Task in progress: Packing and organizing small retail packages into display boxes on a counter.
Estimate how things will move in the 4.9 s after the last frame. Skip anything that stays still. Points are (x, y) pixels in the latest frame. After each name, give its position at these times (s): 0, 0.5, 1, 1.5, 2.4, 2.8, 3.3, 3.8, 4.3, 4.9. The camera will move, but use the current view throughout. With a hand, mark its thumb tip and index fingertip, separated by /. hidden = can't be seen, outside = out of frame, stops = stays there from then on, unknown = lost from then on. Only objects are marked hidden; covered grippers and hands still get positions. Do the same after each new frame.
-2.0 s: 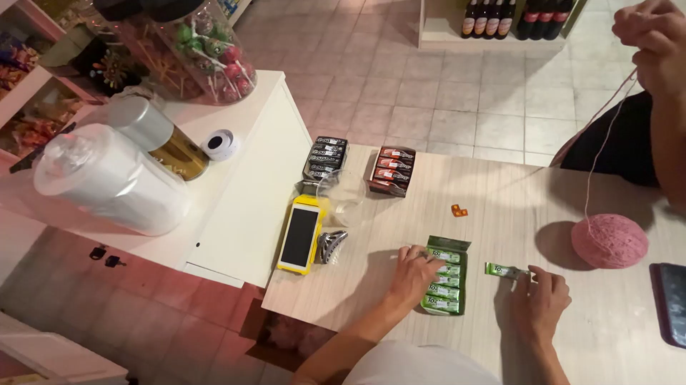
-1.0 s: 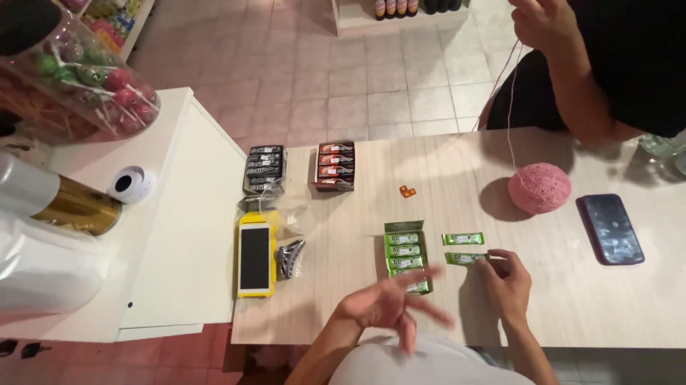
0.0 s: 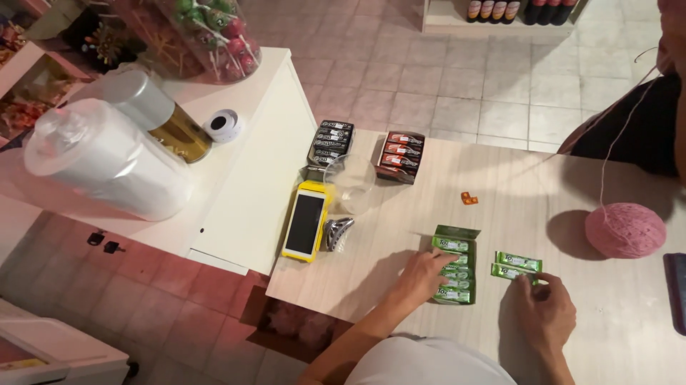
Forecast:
green gum pack: hidden (468, 274) (511, 290) (514, 283) stops
green gum pack: hidden hidden (479, 270) (505, 305) (517, 294) stops
green gum pack: hidden hidden hidden hidden hidden hidden hidden hidden (479, 266) (517, 245)
left hand: (447, 282)/(457, 256) (460, 281)/(470, 261) (472, 274)/(477, 265) (503, 310)/(502, 311) (492, 306)/(493, 274) (488, 306)/(494, 277) (454, 260)/(459, 254) (438, 256)/(444, 244) (464, 260)/(479, 258) (444, 269)/(453, 254)
right hand: (525, 279)/(527, 278) (480, 284)/(483, 271) (526, 298)/(538, 289) (528, 288)/(535, 290) (546, 285)/(552, 278) (539, 266)/(544, 259) (543, 272)/(548, 263) (552, 268)/(553, 263) (493, 264)/(490, 264) (529, 245)/(531, 238)

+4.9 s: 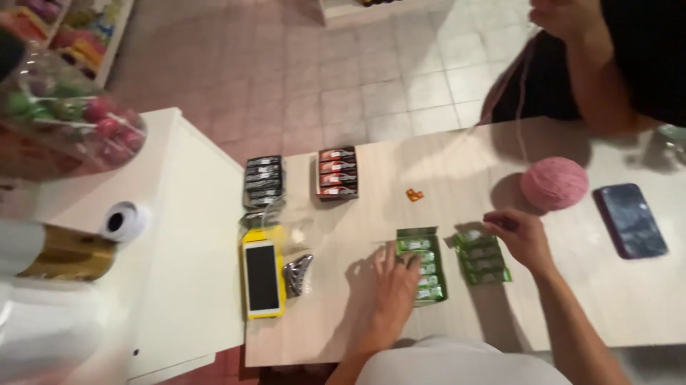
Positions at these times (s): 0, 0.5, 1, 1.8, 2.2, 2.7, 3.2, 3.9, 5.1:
left hand: (416, 276)/(420, 257) (398, 262)/(413, 253) (427, 287)/(426, 263) (430, 279)/(429, 245) (399, 281)/(418, 275) (426, 290)/(427, 262) (418, 281)/(436, 265) (401, 234)/(381, 217) (404, 255)/(409, 252)
right hand: (485, 225)/(485, 217) (487, 225)/(491, 224) (488, 238)/(499, 226) (491, 241)/(499, 227) (494, 246)/(503, 232) (499, 242)/(507, 230) (497, 245)/(502, 238) (493, 235)/(505, 226) (462, 258)/(460, 257)

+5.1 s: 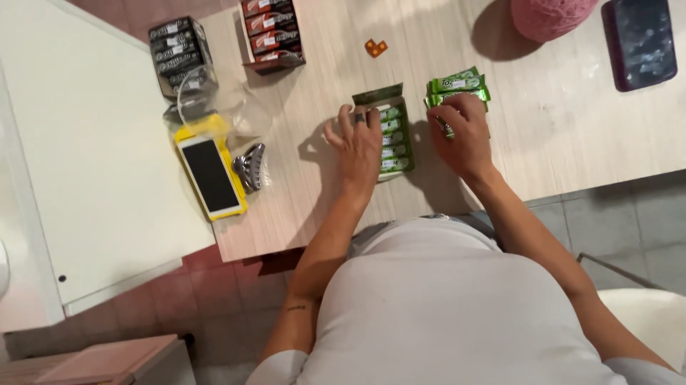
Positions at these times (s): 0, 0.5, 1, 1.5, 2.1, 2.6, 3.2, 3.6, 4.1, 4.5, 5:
green gum pack: (442, 115) (456, 82) (450, 78) stops
green gum pack: hidden (386, 126) (402, 124) (456, 91) (454, 90) (454, 90) (454, 90) (454, 90) hidden hidden hidden
green gum pack: hidden (389, 141) (389, 141) (389, 141) (453, 108) (459, 102) (459, 102) (459, 102) hidden hidden hidden
green gum pack: hidden (390, 154) (390, 154) (390, 154) (390, 154) (390, 154) (461, 126) (466, 120) hidden hidden hidden
green gum pack: hidden hidden hidden hidden hidden hidden (391, 165) (428, 146) (477, 124) (466, 122) (466, 122)
left hand: (367, 123)/(373, 118) (378, 132)/(382, 116) (388, 130)/(389, 115) (372, 144)/(377, 121) (387, 151)/(389, 120) (384, 157)/(387, 127) (363, 166)/(386, 143) (416, 160)/(423, 127) (388, 170)/(401, 152) (382, 164)/(397, 140) (370, 160)/(398, 138)
right hand: (434, 115)/(431, 114) (466, 81)/(483, 66) (426, 118)/(434, 91) (471, 95)/(482, 87) (454, 97)/(466, 92) (440, 112)/(450, 100) (474, 120)/(495, 114) (423, 151)/(430, 134) (478, 109)/(499, 106) (509, 106)/(532, 92) (511, 100)/(523, 93)

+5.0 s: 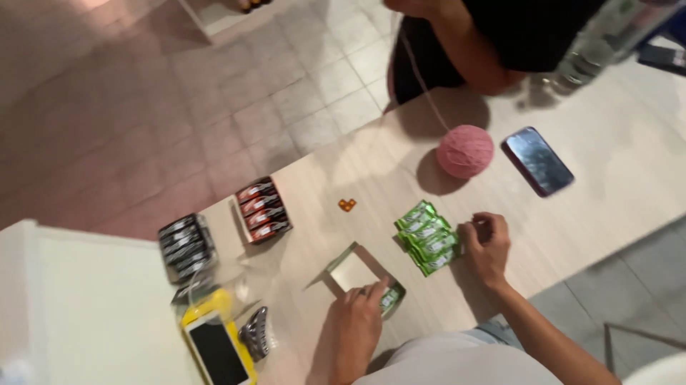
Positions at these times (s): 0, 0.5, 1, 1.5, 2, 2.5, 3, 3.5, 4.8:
green gum pack: (439, 252) (439, 252) (439, 252) (438, 248) (455, 239) (486, 178) (480, 166) (401, 239) (371, 280)
green gum pack: (390, 297) (387, 294) (387, 295) (388, 293) (379, 288) (376, 285) (376, 282) (383, 280) (380, 289)
left hand: (367, 305)/(386, 280) (381, 305)/(389, 297) (381, 303)/(389, 301) (387, 297)/(392, 297) (383, 291)/(386, 285) (387, 294)/(382, 288) (381, 286)/(381, 282) (383, 285)/(384, 280) (383, 297)/(385, 288)
right hand: (466, 226)/(473, 219) (470, 228)/(472, 221) (447, 233)/(458, 219) (449, 232)/(456, 224) (466, 221)/(468, 219) (499, 181)/(496, 176) (494, 188)/(495, 175) (420, 247)/(419, 239) (441, 218)/(437, 208)

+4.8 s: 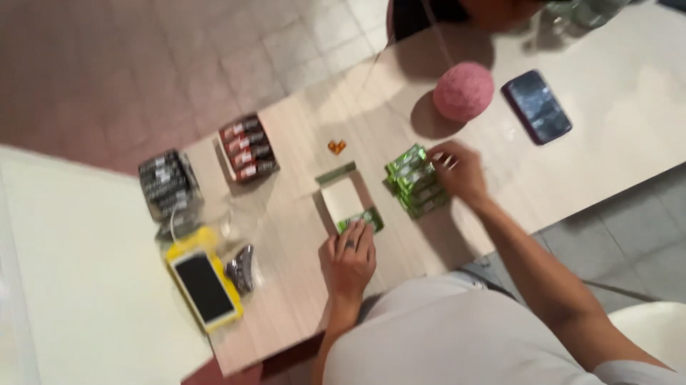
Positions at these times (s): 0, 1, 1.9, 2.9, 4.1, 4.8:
green gum pack: (420, 171) (344, 205) (351, 209) stops
green gum pack: hidden hidden (408, 177) (343, 200) stops
left hand: (369, 234)/(371, 226) (365, 244)/(366, 241) (374, 233)/(355, 213) (368, 240)/(357, 229) (371, 241)/(353, 221) (367, 239)/(355, 228)
right hand: (432, 162)/(429, 152) (357, 209)/(352, 196) (414, 176)/(405, 174) (349, 206)/(349, 203) (350, 188)/(351, 189) (342, 201)/(346, 194)

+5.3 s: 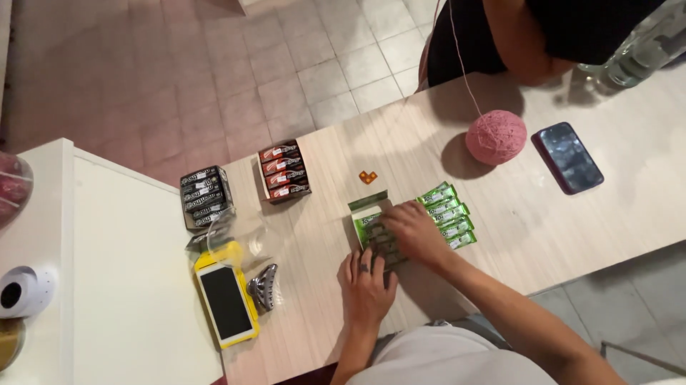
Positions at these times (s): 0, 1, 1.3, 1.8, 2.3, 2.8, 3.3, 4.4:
green gum pack: hidden (435, 198) (433, 199) (400, 224) (387, 259) stops
green gum pack: hidden hidden hidden (423, 188) (423, 188) (424, 185) (385, 248) (388, 248)
green gum pack: hidden hidden hidden hidden hidden hidden (441, 209) (400, 228)
left hand: (389, 270)/(381, 257) (412, 260)/(377, 223) (353, 261)/(323, 229) (395, 275)/(360, 248) (387, 264)/(384, 266) (377, 264)/(386, 264) (384, 264)/(385, 267) (388, 268)/(387, 255)
right hand: (402, 227)/(377, 219) (480, 203)/(474, 196) (446, 198)/(441, 185) (416, 223)/(413, 218) (399, 228)/(398, 229) (433, 187)/(431, 179) (393, 247)/(392, 243) (412, 228)/(409, 221)

